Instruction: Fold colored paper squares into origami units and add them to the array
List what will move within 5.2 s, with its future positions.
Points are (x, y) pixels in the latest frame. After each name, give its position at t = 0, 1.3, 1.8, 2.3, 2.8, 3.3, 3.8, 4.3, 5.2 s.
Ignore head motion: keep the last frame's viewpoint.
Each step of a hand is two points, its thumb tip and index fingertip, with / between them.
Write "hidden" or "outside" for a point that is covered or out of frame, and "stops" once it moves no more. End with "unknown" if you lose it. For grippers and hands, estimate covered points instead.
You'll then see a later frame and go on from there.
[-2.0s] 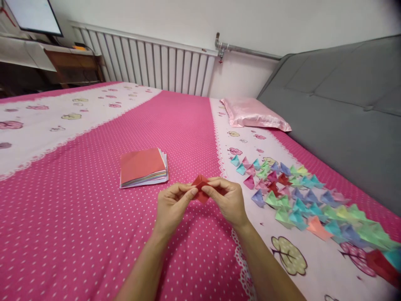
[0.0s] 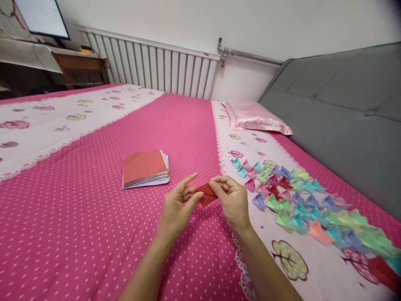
red origami paper: (206, 194) (207, 192) (203, 196) (197, 190) (200, 192) (201, 193) (214, 203) (202, 186) (201, 187)
left hand: (201, 193)/(199, 177) (194, 188)/(198, 186) (205, 196)/(204, 197) (197, 188)/(200, 187) (199, 190)/(201, 188) (200, 189)/(203, 189) (213, 206)/(211, 206) (203, 193)/(202, 187) (204, 194)/(206, 189)
right hand: (211, 182)/(210, 182) (215, 181)/(216, 180) (209, 186)/(209, 185) (199, 194)/(201, 185) (211, 184)/(206, 192) (207, 186)/(207, 189) (204, 194)/(208, 196) (209, 187)/(215, 182) (205, 194)/(201, 179)

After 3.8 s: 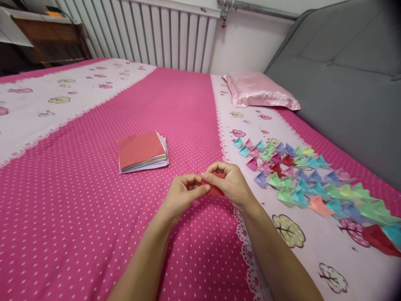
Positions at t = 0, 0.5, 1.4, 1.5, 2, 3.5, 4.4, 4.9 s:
red origami paper: (214, 184) (200, 167) (199, 169) (199, 169) (200, 170) (205, 176) (200, 171) (201, 175)
left hand: (213, 187)/(210, 187) (202, 174)/(200, 169) (203, 176)/(205, 170) (202, 176)/(204, 170) (202, 176)/(197, 165) (200, 177)/(204, 174) (198, 171)/(201, 165) (199, 172)/(203, 167)
right hand: (203, 175)/(207, 177) (208, 168)/(214, 163) (203, 175)/(199, 160) (203, 175)/(198, 161) (206, 174)/(198, 167) (210, 174)/(206, 174) (205, 177)/(203, 169) (205, 180)/(203, 170)

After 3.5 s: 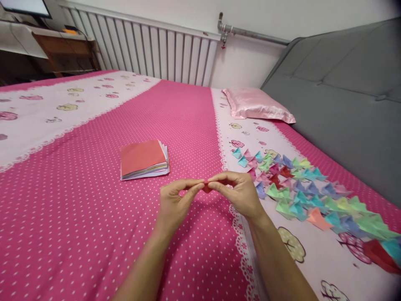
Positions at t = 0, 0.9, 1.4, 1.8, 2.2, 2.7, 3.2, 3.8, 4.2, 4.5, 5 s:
left hand: (201, 186)/(205, 183) (199, 181)/(203, 174) (200, 181)/(205, 177) (200, 183)/(205, 179) (200, 182)/(204, 178) (199, 183)/(201, 180) (200, 183)/(202, 179) (210, 191)/(212, 175) (203, 186)/(202, 170) (199, 183)/(197, 165) (205, 186)/(196, 165)
right hand: (211, 184)/(207, 183) (207, 186)/(204, 179) (206, 189)/(204, 179) (207, 190)/(203, 181) (207, 190)/(204, 182) (208, 187)/(204, 181) (206, 185)/(201, 176) (209, 183)/(208, 177) (210, 182)/(201, 179) (214, 185)/(202, 178) (205, 182)/(204, 166)

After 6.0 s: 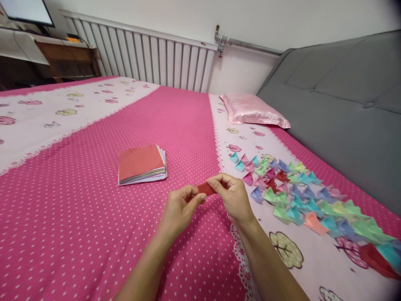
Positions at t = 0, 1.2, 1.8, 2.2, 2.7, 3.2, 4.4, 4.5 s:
red origami paper: (206, 189) (200, 183) (195, 185) (197, 187) (198, 191) (198, 191) (199, 188) (199, 188)
left hand: (205, 194)/(202, 203) (203, 190)/(200, 193) (202, 190)/(201, 182) (201, 188)/(198, 186) (201, 188)/(199, 188) (197, 186)/(196, 187) (198, 193)/(196, 180) (198, 193)/(196, 180)
right hand: (210, 179)/(208, 184) (206, 186)/(205, 176) (205, 186)/(200, 184) (202, 189)/(197, 187) (201, 190)/(197, 190) (205, 188)/(202, 186) (208, 186)/(206, 174) (208, 186)/(206, 174)

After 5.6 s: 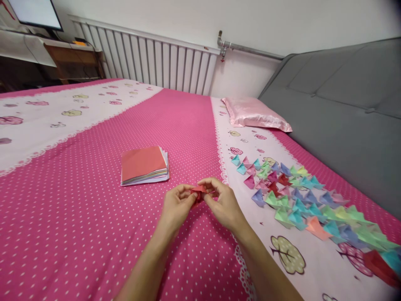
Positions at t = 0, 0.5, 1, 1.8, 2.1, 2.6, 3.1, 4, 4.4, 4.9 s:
red origami paper: (199, 193) (199, 197) (197, 198) (195, 194) (194, 195) (196, 192) (200, 188) (192, 194) (195, 202) (197, 204)
left hand: (201, 194)/(199, 191) (200, 198)/(198, 193) (199, 199)/(197, 195) (197, 192)/(193, 191) (195, 193)/(193, 192) (197, 191)/(193, 189) (206, 194)/(205, 184) (185, 179)/(200, 183) (185, 179)/(206, 190) (193, 184)/(203, 190)
right hand: (205, 194)/(197, 186) (203, 195)/(196, 190) (202, 195)/(198, 190) (208, 191)/(199, 187) (208, 195)/(195, 192) (202, 194)/(194, 193) (205, 191)/(200, 188) (198, 195)/(195, 192) (208, 195)/(199, 184) (206, 197)/(196, 196)

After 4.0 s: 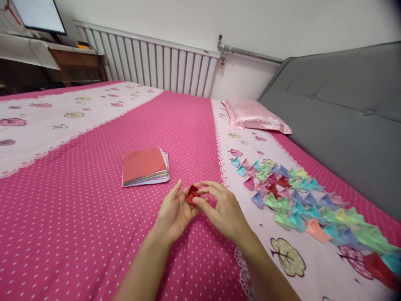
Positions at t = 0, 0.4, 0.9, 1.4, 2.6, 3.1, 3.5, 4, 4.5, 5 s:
red origami paper: (192, 196) (196, 203) (197, 205) (196, 198) (199, 190) (197, 193) (197, 197) (196, 196) (199, 196) (196, 201)
left hand: (185, 180)/(200, 185) (186, 180)/(206, 192) (193, 186)/(203, 191) (199, 195)/(197, 197) (206, 199)/(202, 182) (198, 190)/(204, 189) (198, 194)/(201, 202) (198, 194)/(202, 200) (204, 198)/(204, 195) (201, 200)/(200, 197)
right hand: (199, 196)/(196, 193) (209, 197)/(199, 186) (207, 198)/(196, 197) (205, 194)/(194, 193) (206, 193)/(204, 194) (201, 196)/(200, 188) (210, 196)/(196, 186) (208, 195)/(195, 190) (208, 195)/(198, 192) (204, 199)/(195, 195)

